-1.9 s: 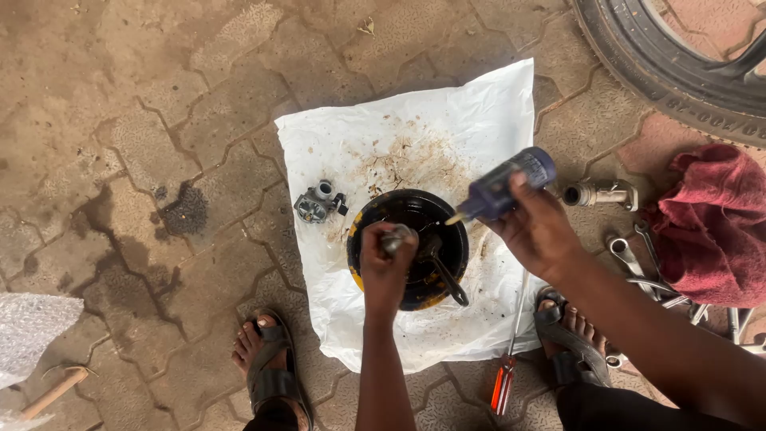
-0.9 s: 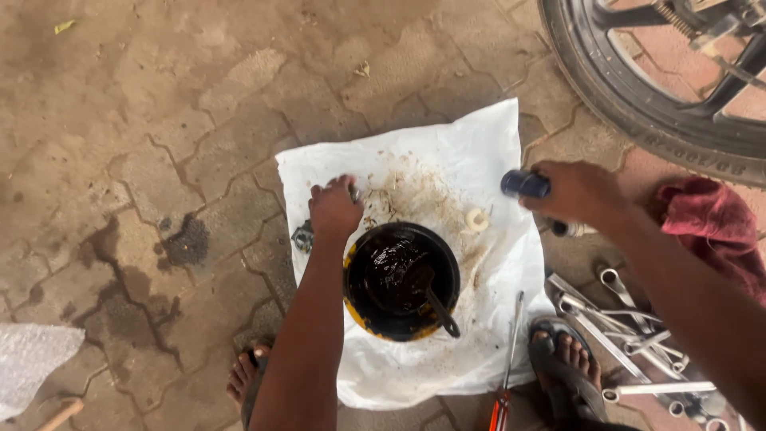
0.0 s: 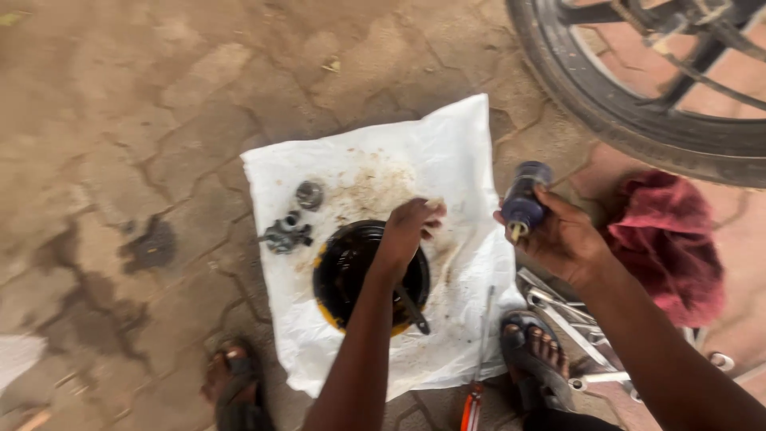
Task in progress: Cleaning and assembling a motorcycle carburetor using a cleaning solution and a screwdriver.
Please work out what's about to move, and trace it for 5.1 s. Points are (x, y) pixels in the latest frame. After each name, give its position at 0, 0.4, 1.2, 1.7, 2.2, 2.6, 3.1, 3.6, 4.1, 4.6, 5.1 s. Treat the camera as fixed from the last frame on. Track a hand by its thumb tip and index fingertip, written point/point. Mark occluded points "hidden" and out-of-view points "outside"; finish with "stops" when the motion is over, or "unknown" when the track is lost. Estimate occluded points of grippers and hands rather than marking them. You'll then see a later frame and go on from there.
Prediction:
blue squeeze bottle with nozzle: (524, 199) (441, 198) (442, 199) (448, 198) (447, 202) (444, 205) (443, 208) (439, 215) (447, 206) (448, 206) (457, 202)
cream plastic carburetor float: (434, 210) (391, 238) (388, 251) (389, 245) (387, 249) (386, 245) (397, 254) (394, 250) (393, 259) (391, 257) (389, 250)
left hand: (439, 211)/(437, 214) (373, 233)/(398, 240) (371, 236)/(391, 259) (372, 240)/(392, 261) (367, 240)/(389, 259) (389, 246)/(404, 256) (382, 244)/(404, 264) (371, 245)/(394, 270) (370, 245)/(397, 269) (406, 253)/(407, 265) (380, 249)/(401, 255)
right hand: (540, 187)/(516, 193) (422, 236)/(432, 186) (427, 234)/(439, 179) (432, 231)/(446, 181) (432, 234)/(446, 183) (429, 240)/(443, 187) (427, 242)/(443, 191) (421, 253)/(437, 201) (429, 240)/(447, 189) (433, 238)/(447, 188) (448, 215)/(454, 194)

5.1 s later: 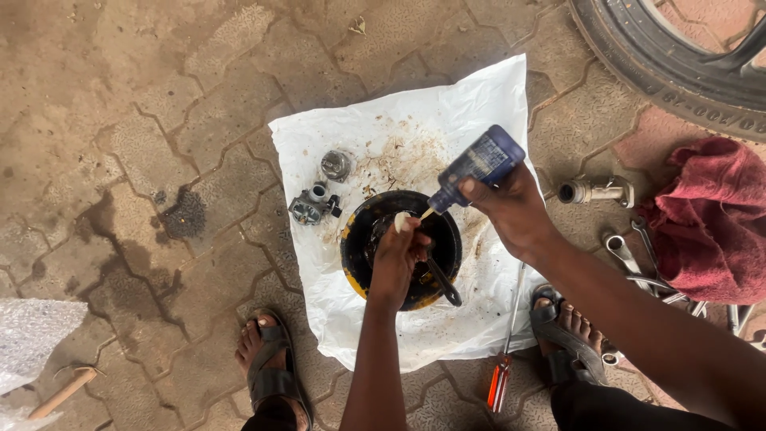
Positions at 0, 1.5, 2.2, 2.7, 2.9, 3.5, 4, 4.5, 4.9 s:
blue squeeze bottle with nozzle: (479, 168) (597, 197) (533, 171) (497, 166) (503, 162) (507, 166) (515, 159) (516, 160) (510, 166)
cream plastic carburetor float: (403, 221) (477, 125) stops
thin brass carburetor jet tube: hidden hidden (489, 209) (441, 214) (439, 216) (443, 213) (444, 211) (454, 211) (446, 211)
left hand: (395, 219)/(418, 225) (479, 215)/(477, 228) (489, 213)/(480, 213) (449, 215)/(446, 207) (446, 214)/(443, 207) (449, 214)/(445, 209) (451, 215)/(447, 209) (453, 214)/(452, 209) (447, 214)/(447, 205)
right hand: (468, 183)/(476, 159) (620, 174)/(584, 194) (545, 157)/(525, 164) (500, 158)/(509, 152) (504, 157)/(512, 149) (506, 162)/(521, 149) (504, 167)/(540, 144) (498, 174)/(546, 140) (491, 178)/(532, 153)

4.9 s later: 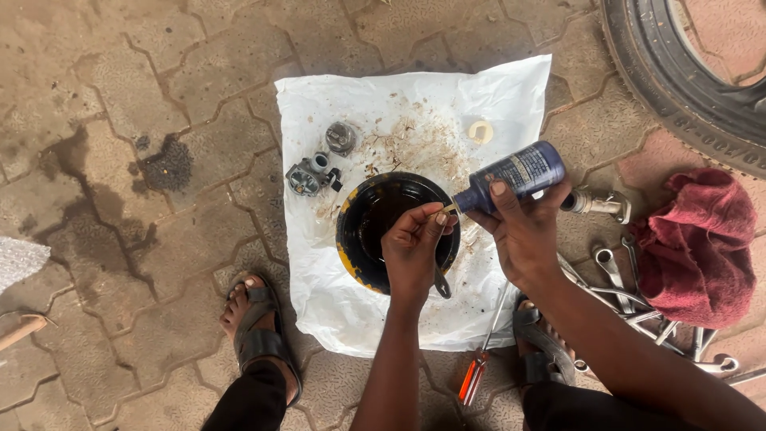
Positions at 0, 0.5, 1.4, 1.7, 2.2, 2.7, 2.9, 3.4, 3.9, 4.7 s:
blue squeeze bottle with nozzle: (512, 178) (493, 196) (477, 204) (485, 222) (456, 222) (469, 216) (475, 214) (478, 214) (477, 206) (490, 200)
thin brass carburetor jet tube: (440, 212) (414, 215) (417, 220) (408, 223) (430, 205) (440, 206) (440, 206) (447, 206) stops
left hand: (441, 215)/(441, 206) (418, 214)/(422, 202) (420, 216)/(427, 210) (410, 217)/(416, 208) (428, 208)/(440, 194) (439, 205)/(449, 196) (438, 207)/(448, 196) (444, 207)/(455, 196) stops
right hand: (494, 187)/(533, 170) (479, 213)/(529, 175) (468, 228)/(490, 183) (497, 255)/(498, 204) (462, 251)/(467, 207) (472, 243)/(489, 209) (476, 242)/(493, 206) (478, 249)/(489, 203) (471, 241)/(489, 195) (487, 235)/(502, 189)

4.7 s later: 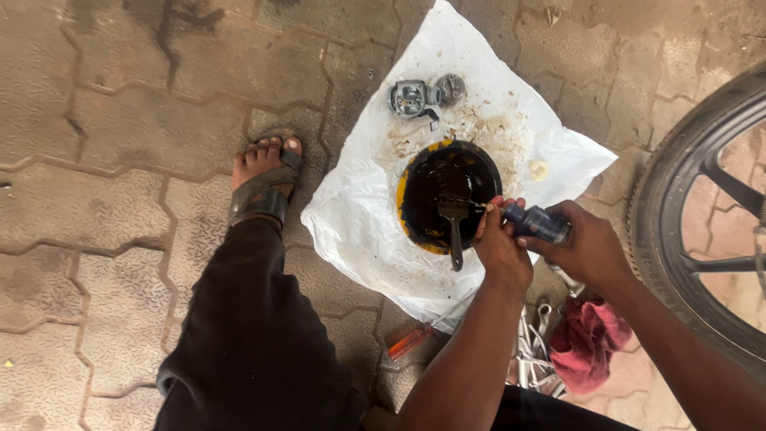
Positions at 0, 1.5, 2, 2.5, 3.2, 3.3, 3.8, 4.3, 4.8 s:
blue squeeze bottle with nozzle: (540, 223) (665, 254) (676, 264) outside (760, 213) (757, 211) (738, 210) (688, 211) (658, 236)
thin brass carburetor jet tube: (485, 206) (565, 189) stops
small brass carburetor jet: hidden hidden hidden (532, 200) (522, 199) (521, 199) (511, 198) (492, 199) (522, 206)
left hand: (488, 205)/(500, 200) (462, 249)/(463, 243) (454, 256)/(454, 252) (533, 201)/(530, 183) (523, 199)/(515, 180) (519, 196)/(512, 178) (510, 194)/(496, 173) (489, 198)/(467, 196) (531, 197)/(528, 188)
right hand: (523, 245)/(550, 220) (525, 251)/(547, 241) (514, 262)/(538, 246) (540, 248)/(576, 217) (536, 244)/(572, 209) (535, 247)/(570, 210) (525, 244)/(556, 208) (510, 248)/(538, 213) (514, 256)/(542, 242)

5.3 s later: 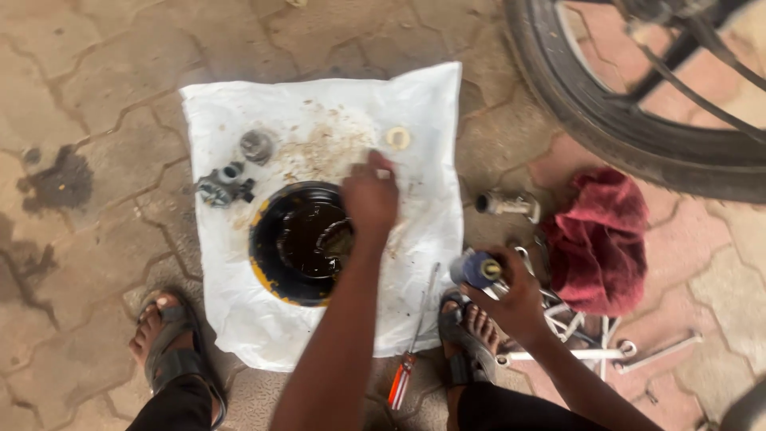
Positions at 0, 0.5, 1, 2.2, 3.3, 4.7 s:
blue squeeze bottle with nozzle: (478, 268) (495, 169) (541, 163) stops
metal intake pipe: (509, 205) (509, 205) (509, 205) (341, 245) (458, 244) hidden
left hand: (386, 170)/(379, 171) (360, 208)/(356, 208) (444, 261)/(440, 256) (345, 241)/(360, 224) (461, 256)/(454, 223) unknown
right hand: (466, 288)/(486, 251) (478, 178)/(502, 144) (506, 194)/(533, 160) (446, 233)/(440, 214) (474, 258)/(465, 234) unknown

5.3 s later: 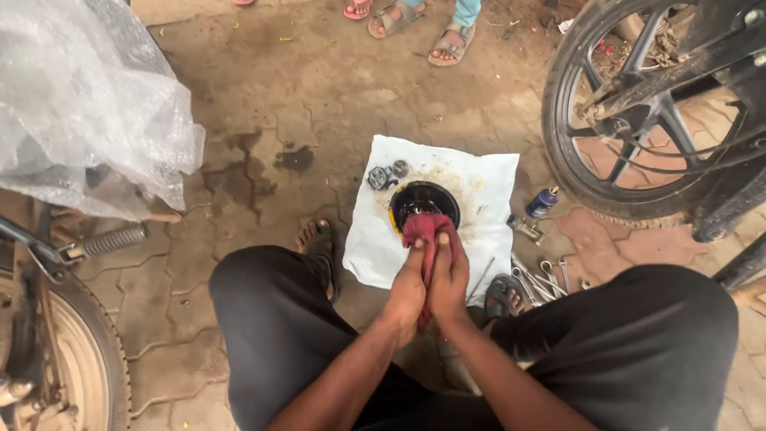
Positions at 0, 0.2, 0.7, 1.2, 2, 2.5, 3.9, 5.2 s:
red cloth rag: (429, 239) (430, 247) (383, 303) (380, 296) (415, 268) (415, 268) (415, 268) hidden
metal carburetor body: (379, 177) (379, 177) (379, 177) (379, 177) (379, 177) (379, 177) (424, 104) (411, 93)
left hand: (417, 244)/(440, 248) (439, 265)/(440, 251) (400, 208)/(406, 240) (367, 85)/(356, 91) (392, 106)/(375, 96) (369, 173)/(364, 157) (399, 97)/(448, 97) (380, 74)/(427, 88)
right hand: (445, 237)/(430, 227) (456, 229)/(434, 231) (412, 238)/(413, 259) (405, 279)/(411, 278) (476, 206)/(480, 204) (477, 205)/(482, 205) (434, 140)/(438, 128) (592, 88)/(594, 56)

